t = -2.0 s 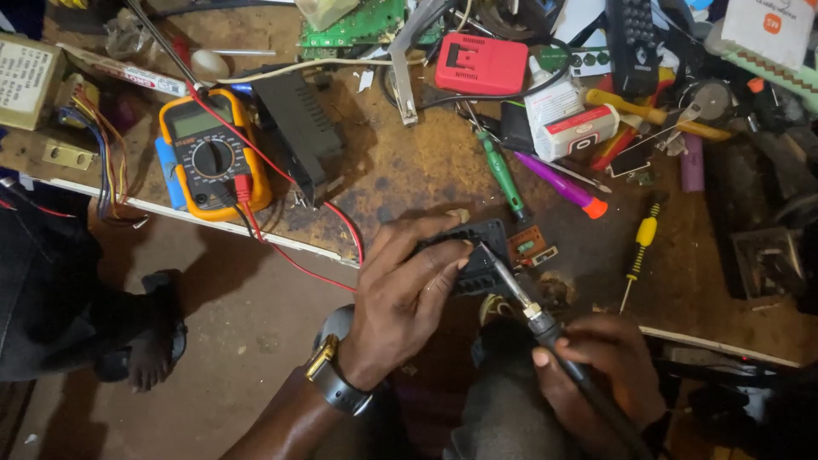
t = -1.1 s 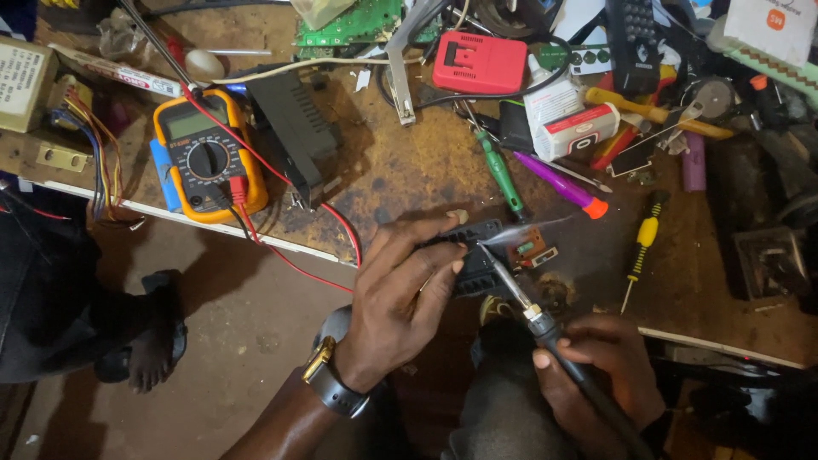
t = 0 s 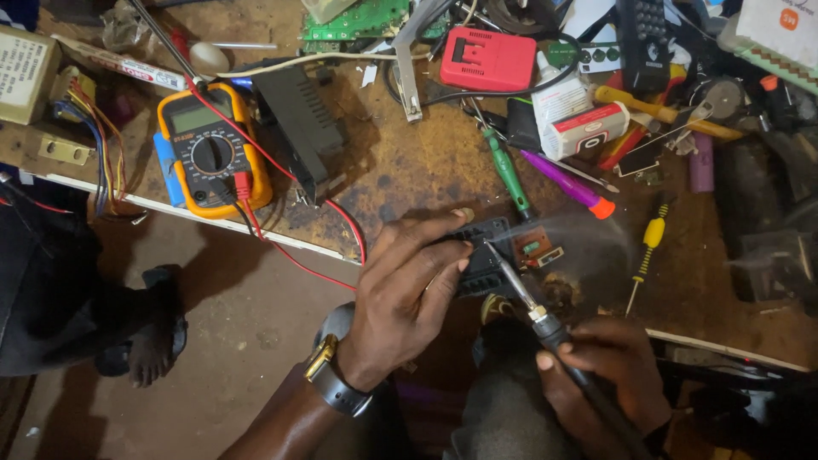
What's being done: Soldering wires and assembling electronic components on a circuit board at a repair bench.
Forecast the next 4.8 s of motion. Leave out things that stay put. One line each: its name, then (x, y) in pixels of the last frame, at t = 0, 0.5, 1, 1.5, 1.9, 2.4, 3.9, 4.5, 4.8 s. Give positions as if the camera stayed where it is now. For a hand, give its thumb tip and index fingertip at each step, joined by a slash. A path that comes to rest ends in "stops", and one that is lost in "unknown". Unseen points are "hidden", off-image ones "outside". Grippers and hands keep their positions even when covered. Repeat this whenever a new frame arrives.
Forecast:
black-handled soldering iron: (553, 336) (554, 336) (554, 336) (557, 336) (555, 335) (563, 344) (560, 335) (558, 334) (617, 342)
right hand: (544, 361)/(568, 358) (543, 357)/(566, 359) (544, 357)/(567, 359) (548, 359)/(572, 358) (544, 359)/(571, 357) (554, 364)/(576, 364) (555, 357)/(576, 355) (552, 359)/(574, 356) (652, 347)/(587, 357)

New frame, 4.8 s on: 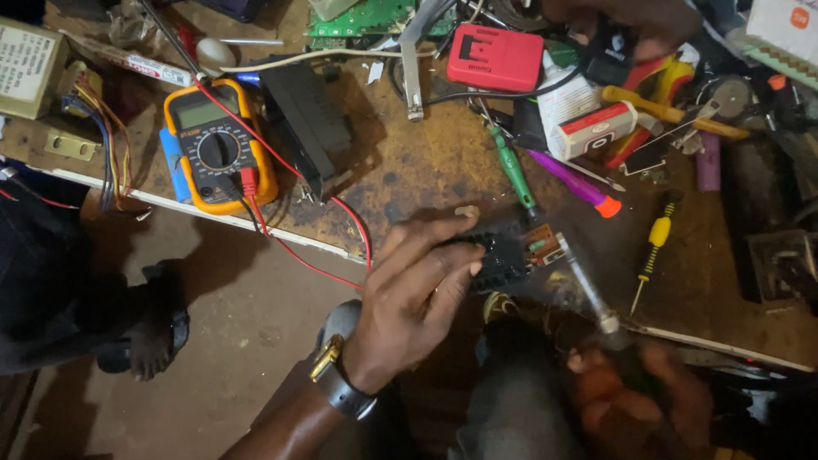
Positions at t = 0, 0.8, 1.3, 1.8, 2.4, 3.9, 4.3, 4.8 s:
black-handled soldering iron: (619, 342) outside outside (707, 348) (672, 334) (525, 350) (516, 354) (510, 356)
black plastic casing: (491, 258) (658, 331) (649, 353) (438, 233) (414, 196) stops
short piece of solder wire: hidden (601, 227) (621, 235) stops
left hand: (474, 262)/(480, 253) (618, 278)/(619, 288) (713, 381)/(700, 327) (446, 265)/(441, 229) (546, 385)/(552, 388) (540, 368)/(541, 367) (536, 370)/(530, 365) (509, 370)/(520, 375)
right hand: (654, 347)/(589, 357) (757, 367)/outside (745, 374)/outside (722, 390)/(742, 358) (727, 433)/(697, 344) outside outside outside

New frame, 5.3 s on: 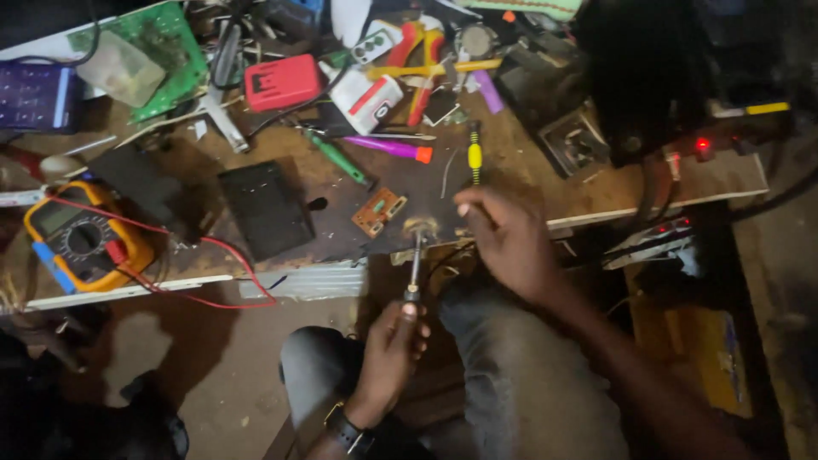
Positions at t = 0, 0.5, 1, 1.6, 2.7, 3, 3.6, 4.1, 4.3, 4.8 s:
left hand: (409, 307)/(425, 318) (422, 307)/(413, 324) (417, 307)/(425, 321) (409, 302)/(431, 323) (400, 298)/(428, 315) (415, 308)/(440, 309) (429, 311)/(422, 314) (430, 311)/(418, 315) (431, 312)/(417, 317) (435, 319)/(411, 324)
right hand: (469, 212)/(457, 204) (431, 231)/(426, 232) (429, 226)/(423, 226) (430, 226)/(424, 230) (423, 225)/(423, 227) (426, 224)/(424, 223) (424, 225)/(421, 227) stops

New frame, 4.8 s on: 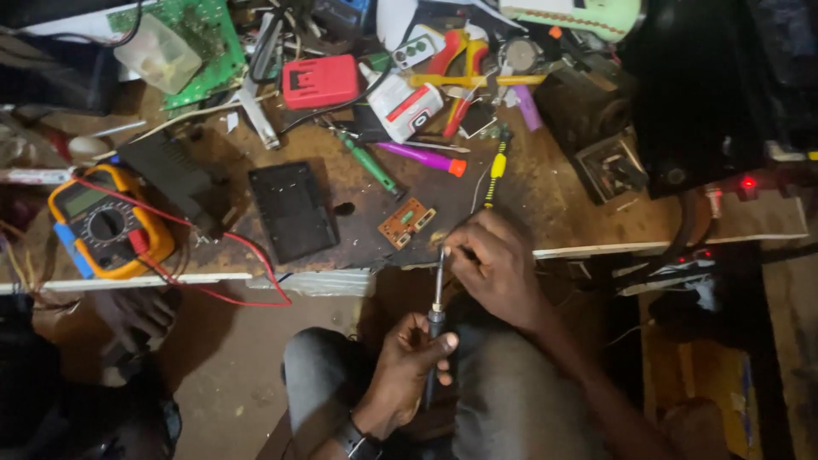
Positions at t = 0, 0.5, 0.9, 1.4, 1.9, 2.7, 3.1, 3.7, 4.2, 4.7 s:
black-handled soldering iron: (436, 325) (436, 321) (437, 317) (440, 319) (429, 321) (424, 321) (411, 327) (535, 227) (550, 227) (516, 256)
black plastic casing: (294, 211) (294, 211) (294, 211) (294, 211) (294, 211) (294, 211) (294, 211) (294, 211) (294, 211) (326, 215)
left hand: (455, 336)/(429, 339) (460, 331)/(428, 337) (463, 329)/(435, 335) (459, 326)/(438, 332) (445, 329)/(424, 333) (432, 328)/(424, 327) (438, 328)/(431, 314) (573, 242)/(542, 292) (308, 245)/(270, 223) (315, 246)/(290, 216)
right hand: (455, 247)/(452, 248) (461, 249)/(455, 247) (455, 245)/(453, 248) (464, 246)/(459, 249) (489, 249)/(481, 244) outside (804, 347)/(786, 347) (574, 332)/(551, 281) (577, 266)/(573, 218) (547, 290)/(534, 248)

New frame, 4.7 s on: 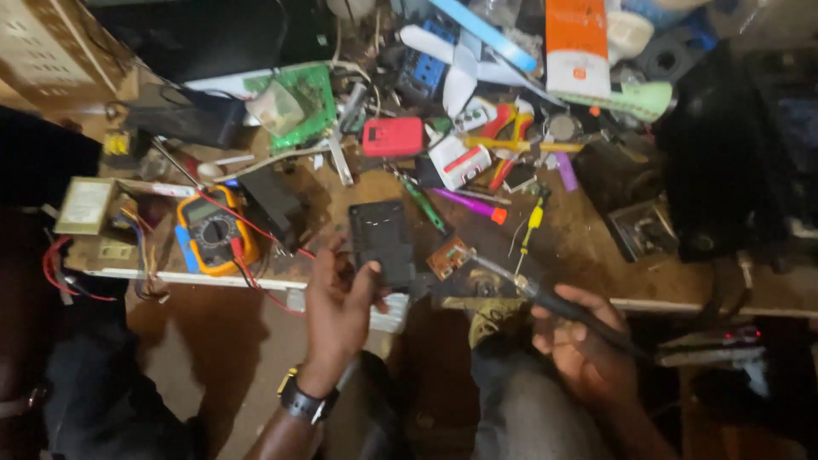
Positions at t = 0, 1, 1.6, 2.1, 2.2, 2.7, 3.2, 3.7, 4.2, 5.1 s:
black-handled soldering iron: (546, 298) (479, 337) stops
black plastic casing: (382, 243) (420, 303) stops
left hand: (373, 265)/(356, 239) (415, 326)/(420, 299) (412, 331)/(418, 306) (409, 330)/(419, 306) (410, 330)/(419, 311) (408, 328)/(422, 310) (413, 330)/(420, 307) (410, 328)/(423, 305) (411, 330)/(422, 315) (412, 329)/(422, 306)
right hand: (572, 331)/(563, 293) (500, 366)/(492, 332) (498, 368)/(489, 334) (495, 363)/(487, 334) (496, 363)/(487, 335) (497, 362)/(488, 333) (494, 360)/(483, 331) (493, 363)/(485, 334) stops

